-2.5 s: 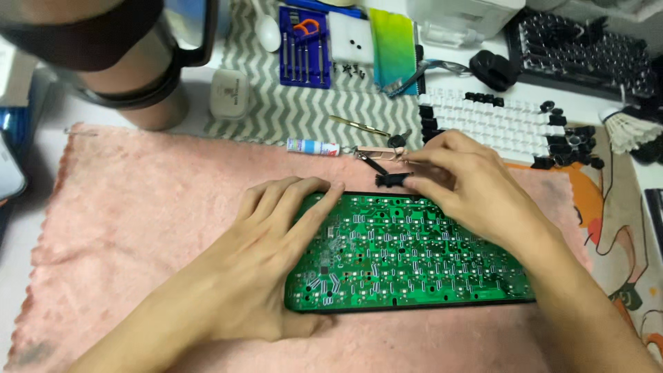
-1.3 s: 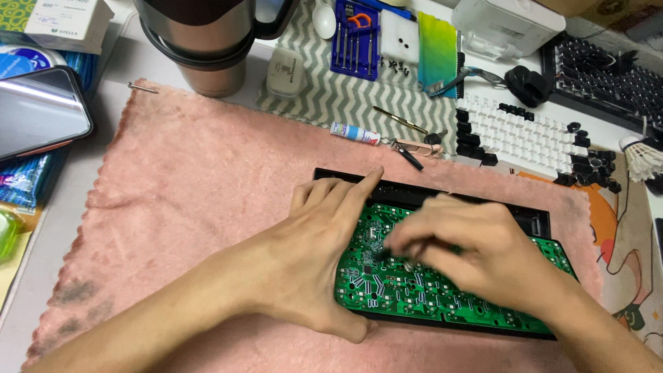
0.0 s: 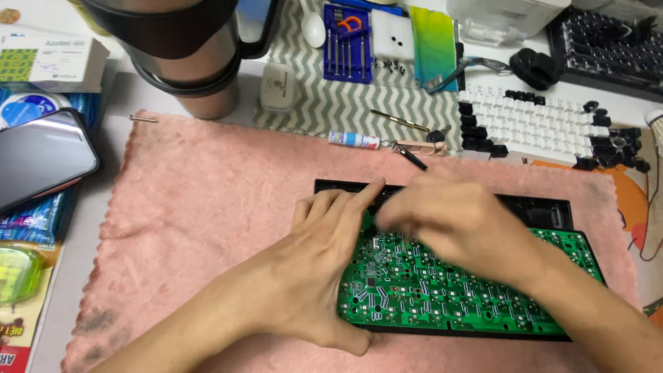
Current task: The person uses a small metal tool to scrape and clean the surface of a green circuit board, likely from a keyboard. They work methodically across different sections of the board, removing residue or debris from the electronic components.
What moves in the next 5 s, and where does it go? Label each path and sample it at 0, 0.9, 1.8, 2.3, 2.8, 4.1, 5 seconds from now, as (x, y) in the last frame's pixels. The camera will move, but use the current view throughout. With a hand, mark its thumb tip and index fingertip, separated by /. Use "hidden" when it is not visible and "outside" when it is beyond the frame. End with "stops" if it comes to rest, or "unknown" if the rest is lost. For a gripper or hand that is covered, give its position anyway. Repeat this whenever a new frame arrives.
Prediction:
small metal screwdriver: hidden (536, 196) (500, 221) (463, 224) (463, 232) (460, 232) (460, 227)
green keyboard circuit board: (466, 278) (458, 238) (469, 238) (457, 240) stops
left hand: (369, 354)/(381, 188) (373, 305)/(391, 190) (396, 303)/(396, 191) (384, 237)/(383, 188) stops
right hand: (400, 220)/(389, 220) (560, 181)/(510, 195) (469, 229)/(476, 224) (435, 232)/(444, 225) (428, 235)/(434, 245) (428, 230)/(428, 250) (428, 230)/(434, 231)

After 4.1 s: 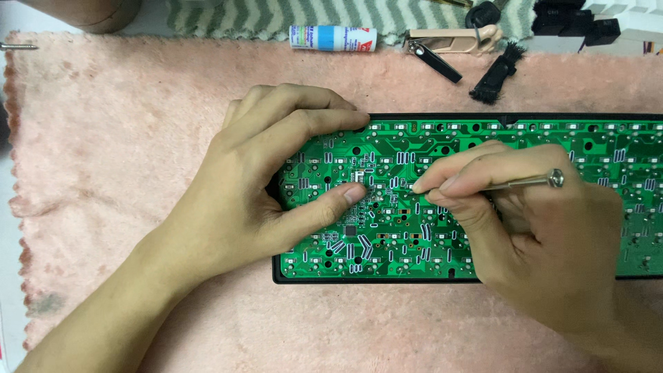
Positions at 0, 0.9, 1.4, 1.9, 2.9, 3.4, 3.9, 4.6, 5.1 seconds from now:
small metal screwdriver: (499, 185) (500, 180) (498, 180) (500, 180) (505, 181) (501, 186) (500, 187) (510, 175) (503, 176)
right hand: (443, 182)/(443, 211) (441, 184)/(452, 186) (441, 182)/(446, 194) (443, 181)/(450, 195) (451, 183)/(451, 199) (451, 180)/(449, 202) (446, 181)/(449, 199) (443, 182)/(475, 175) (437, 184)/(469, 178)

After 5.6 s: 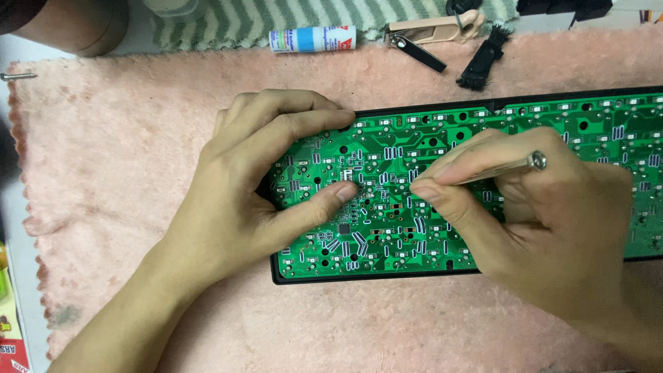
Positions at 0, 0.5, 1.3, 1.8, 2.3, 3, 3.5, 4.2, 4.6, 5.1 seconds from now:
small metal screwdriver: (485, 174) (471, 179) (484, 145) (490, 168) (487, 173) (492, 176) (488, 181) (496, 179) (496, 182) (482, 202)
left hand: (355, 196)/(351, 128) (355, 195)/(351, 127) (393, 160)/(379, 120) (364, 129)/(363, 123) (363, 127)/(362, 123) (362, 128)/(361, 123) stops
right hand: (417, 184)/(448, 172) (413, 184)/(429, 182) (427, 180)/(445, 167) (430, 183)/(451, 181) (425, 185)/(441, 193) (426, 180)/(440, 199) (427, 181)/(433, 203) (432, 179)/(444, 202) (430, 178)/(440, 203) (435, 180)/(425, 206)

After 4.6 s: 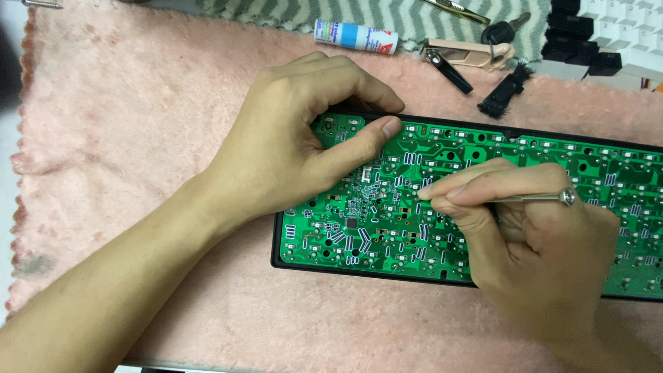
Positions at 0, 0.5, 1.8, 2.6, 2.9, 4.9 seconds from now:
small metal screwdriver: (508, 199) (492, 216) (498, 199) (502, 196) (507, 195) (479, 214)
right hand: (445, 186)/(451, 211) (449, 189)/(438, 211) (445, 188)/(445, 207) (444, 188)/(456, 205) (446, 187)/(459, 205) (468, 201)/(457, 219)

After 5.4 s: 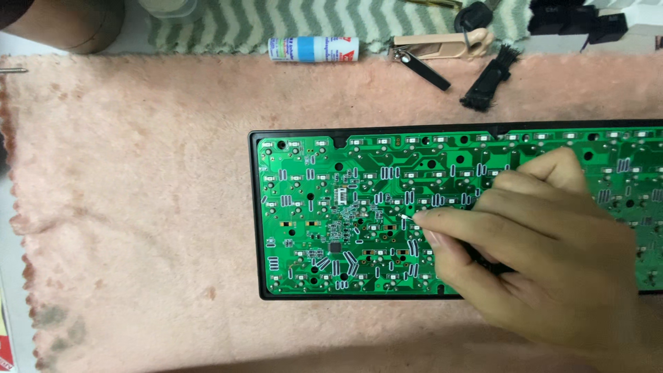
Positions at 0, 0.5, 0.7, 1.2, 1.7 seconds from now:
small metal screwdriver: (456, 238) (468, 249) stops
right hand: (440, 213)/(426, 237) (435, 220)/(423, 239) (440, 219)/(428, 240) (436, 225)/(426, 246) (422, 218)/(434, 246)

